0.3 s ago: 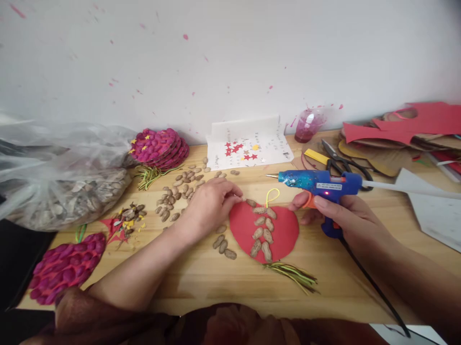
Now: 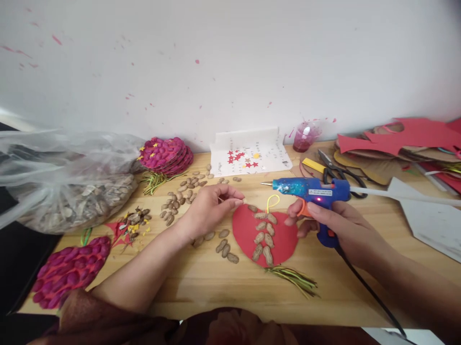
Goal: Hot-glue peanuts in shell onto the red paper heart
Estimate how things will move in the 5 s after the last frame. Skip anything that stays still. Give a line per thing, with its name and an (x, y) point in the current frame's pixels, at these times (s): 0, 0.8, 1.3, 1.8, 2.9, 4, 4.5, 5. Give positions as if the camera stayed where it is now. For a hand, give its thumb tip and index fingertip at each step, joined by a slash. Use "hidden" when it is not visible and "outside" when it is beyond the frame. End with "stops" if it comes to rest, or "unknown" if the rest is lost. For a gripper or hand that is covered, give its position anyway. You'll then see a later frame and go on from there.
blue hot glue gun: (317, 196) (307, 192) (309, 190) (307, 190) (305, 205) stops
left hand: (242, 201)/(242, 200) (243, 197)/(238, 197) (238, 206)/(238, 209) (240, 206)/(241, 209) (244, 197)/(241, 202) stops
right hand: (305, 201)/(296, 209) (296, 204)/(284, 211) (296, 200)/(287, 209) (293, 201)/(285, 211) (292, 219)/(284, 225) (290, 224)/(278, 219) (291, 225)/(277, 216) (291, 222)/(287, 226)

